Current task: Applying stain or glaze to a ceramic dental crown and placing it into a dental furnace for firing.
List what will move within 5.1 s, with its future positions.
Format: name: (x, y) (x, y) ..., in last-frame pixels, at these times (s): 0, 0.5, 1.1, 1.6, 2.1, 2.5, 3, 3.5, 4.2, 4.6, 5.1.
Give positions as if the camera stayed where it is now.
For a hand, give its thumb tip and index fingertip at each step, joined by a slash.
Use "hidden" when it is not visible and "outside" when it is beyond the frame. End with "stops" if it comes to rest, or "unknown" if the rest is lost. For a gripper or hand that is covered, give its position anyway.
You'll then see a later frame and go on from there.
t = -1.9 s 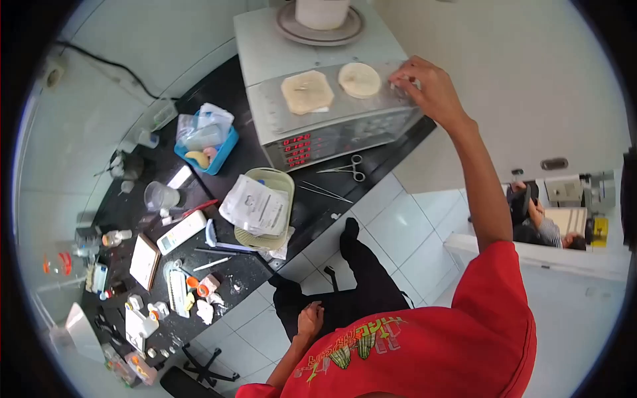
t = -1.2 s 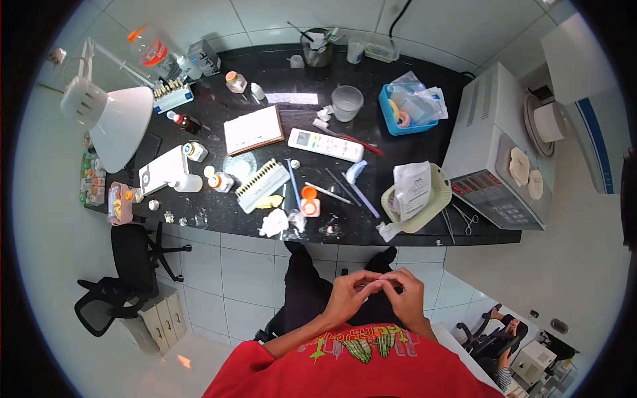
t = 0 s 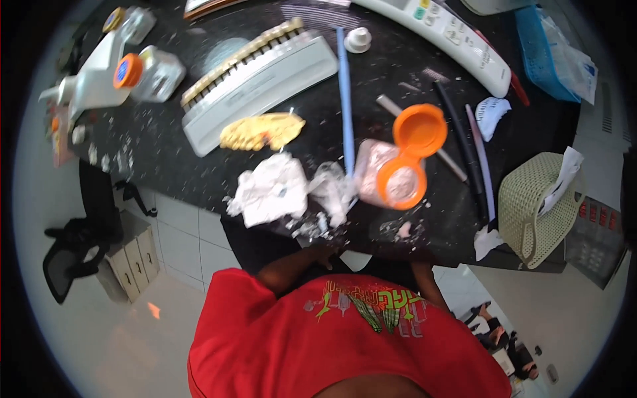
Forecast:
crumpled white tissue: (271, 189) (271, 189) (271, 189) (279, 191) (276, 232) (288, 262) (290, 286) (287, 292) (287, 299) stops
small ceramic dental crown: hidden hidden hidden hidden (285, 227) (293, 258) (293, 280) (293, 289) (293, 295) stops
thin white firing peg: hidden hidden hidden hidden hidden (330, 272) (298, 305) stops
left hand: (335, 267)/(337, 253) (328, 214)/(328, 200) (233, 194)/(223, 176) (260, 201)/(251, 191) (225, 214)/(295, 211) (279, 270)/(300, 240) (278, 284)/(296, 258) (280, 293)/(292, 268) (283, 301)/(293, 274) (286, 304)/(294, 280) unknown
right hand: (411, 237)/(414, 229) (377, 238)/(376, 233) (313, 216)/(318, 210) (318, 209)/(317, 211) (315, 253)/(307, 249) (328, 278)/(309, 280) (310, 304)/(303, 313) (311, 299)/(302, 310) (311, 302)/(302, 313) (310, 303)/(308, 311) (311, 302)/(309, 307)

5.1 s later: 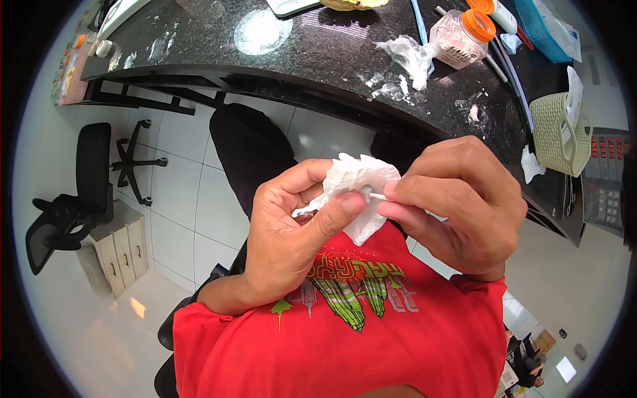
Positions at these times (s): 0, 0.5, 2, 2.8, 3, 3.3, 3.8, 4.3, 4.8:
small ceramic dental crown: (365, 193) (365, 195) hidden hidden hidden hidden hidden (364, 209) hidden
thin white firing peg: (378, 196) (381, 200) (365, 232) (374, 210) (376, 211) (373, 210) stops
right hand: (385, 202)/(400, 182) (378, 213)/(396, 185) (377, 267)/(415, 236) (384, 215)/(392, 198) (381, 218)/(392, 202) (382, 216)/(390, 200) (378, 222)/(390, 202) (385, 221)/(393, 200) (385, 219)/(390, 205)

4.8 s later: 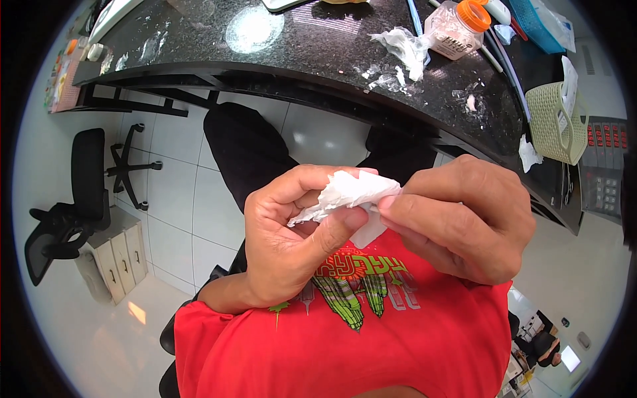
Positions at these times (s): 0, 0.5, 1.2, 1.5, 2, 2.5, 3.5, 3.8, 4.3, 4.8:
crumpled white tissue: (356, 197) (363, 211) (374, 232) (364, 195) (354, 188) (352, 189) (353, 193) stops
thin white firing peg: (374, 208) (375, 211) (485, 230) (405, 221) (378, 202) stops
right hand: (386, 212)/(392, 196) (389, 216)/(393, 201) (480, 252)/(502, 219) (412, 240)/(430, 212) (390, 210)/(407, 187) (390, 210)/(400, 192) (393, 213)/(394, 197) stops

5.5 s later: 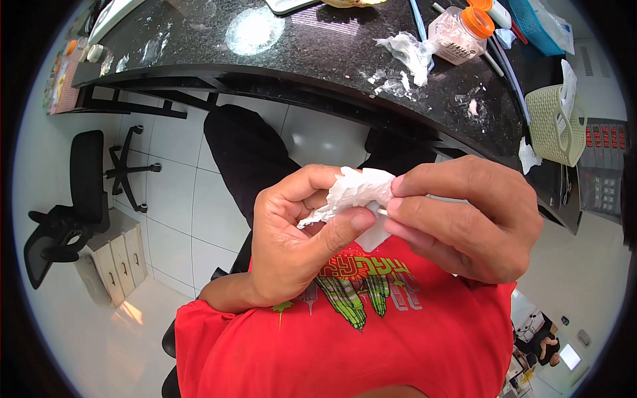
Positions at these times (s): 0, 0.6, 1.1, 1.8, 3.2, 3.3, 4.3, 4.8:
crumpled white tissue: (359, 197) (365, 197) (384, 214) (355, 94) (360, 77) stops
small ceramic dental crown: (372, 206) (365, 204) (381, 226) (355, 96) (363, 82) stops
thin white firing peg: (383, 211) (452, 201) (502, 87) hidden hidden hidden hidden hidden
black ceramic brush: (509, 81) (509, 81) (509, 81) (502, 35) (449, 100) (450, 101) stops
left hand: (366, 220)/(363, 180) (349, 206)/(361, 166) (367, 232)/(381, 193) (338, 84)/(355, 78) (348, 80)/(355, 59) (349, 80)/(355, 60) (350, 84)/(351, 65) (350, 84)/(353, 65)
right hand: (398, 217)/(402, 201) (456, 210)/(481, 185) (518, 90)/(521, 90) (512, 72)/(514, 62) (431, 139)/(450, 118) (430, 139)/(448, 117) (430, 138)/(447, 121) (431, 145)/(448, 121)

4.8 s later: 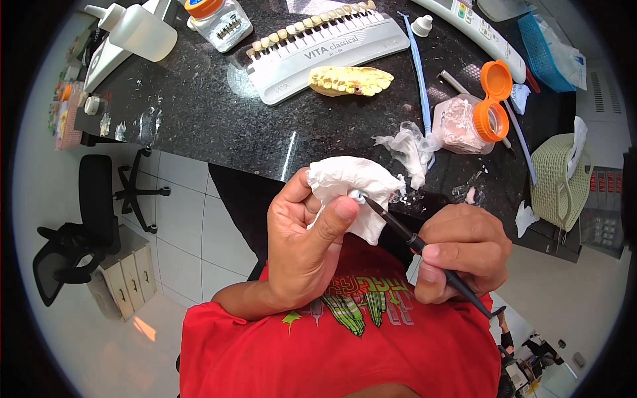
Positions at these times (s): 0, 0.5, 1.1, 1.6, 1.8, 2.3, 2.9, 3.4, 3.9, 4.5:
crumpled white tissue: (355, 191) (356, 191) (353, 193) (356, 203) (362, 219) (342, 205) (336, 204) (335, 195) (334, 197) (327, 201)
small ceramic dental crown: (356, 197) (355, 196) (356, 196) (354, 204) (361, 219) (346, 204) (335, 197) (335, 191) (335, 192) (320, 199)
black ceramic brush: (426, 254) (422, 254) (434, 252) (449, 241) (443, 252) (448, 239) (422, 250) (403, 243) (406, 242) (456, 239)
left hand: (342, 206)/(349, 164) (343, 206)/(347, 164) (339, 203)/(348, 164) (332, 201)/(357, 168) (339, 200)/(371, 186) (344, 220)/(353, 180) (328, 209)/(339, 179) (330, 197)/(336, 174) (332, 200)/(337, 176) (317, 209)/(324, 184)
right hand: (416, 255)/(431, 245) (412, 259)/(428, 245) (414, 255)/(439, 248) (417, 256)/(442, 243) (418, 271)/(446, 257) (431, 253)/(455, 236) (400, 263)/(429, 251) (391, 251)/(407, 242) (393, 251)/(408, 243) (421, 259)/(456, 259)

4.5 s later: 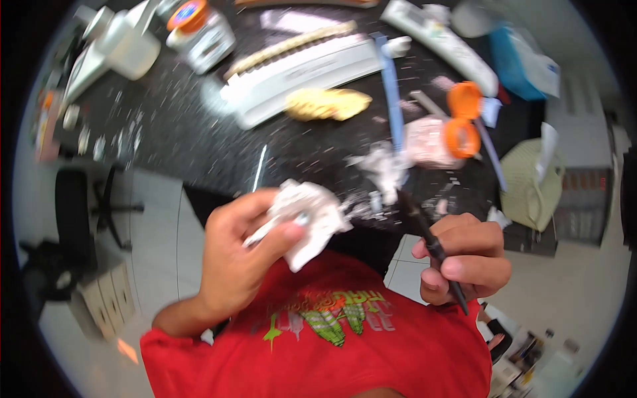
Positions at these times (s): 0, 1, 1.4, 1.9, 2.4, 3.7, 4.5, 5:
crumpled white tissue: (309, 221) (395, 242) (498, 263) (520, 270) (509, 269) (519, 102) hidden hidden
small ceramic dental crown: (302, 219) (397, 240) (502, 260) (524, 267) hidden (545, 252) (597, 260) (617, 257)
black ceramic brush: (435, 251) (460, 155) (463, 129) stops
left hand: (300, 229)/(304, 204) (390, 267)/(398, 211) (496, 279)/(500, 240) (518, 275)/(523, 256) (510, 276)/(515, 249) (531, 87)/(541, 65) (610, 191)/(622, 152) (601, 185)/(614, 149)
right hand: (402, 271)/(436, 269) (497, 147)/(504, 136) (548, 285)/(554, 279) (524, 283)/(544, 273) (512, 277)/(532, 266) (542, 253)/(558, 242) (593, 262)/(604, 252) unknown

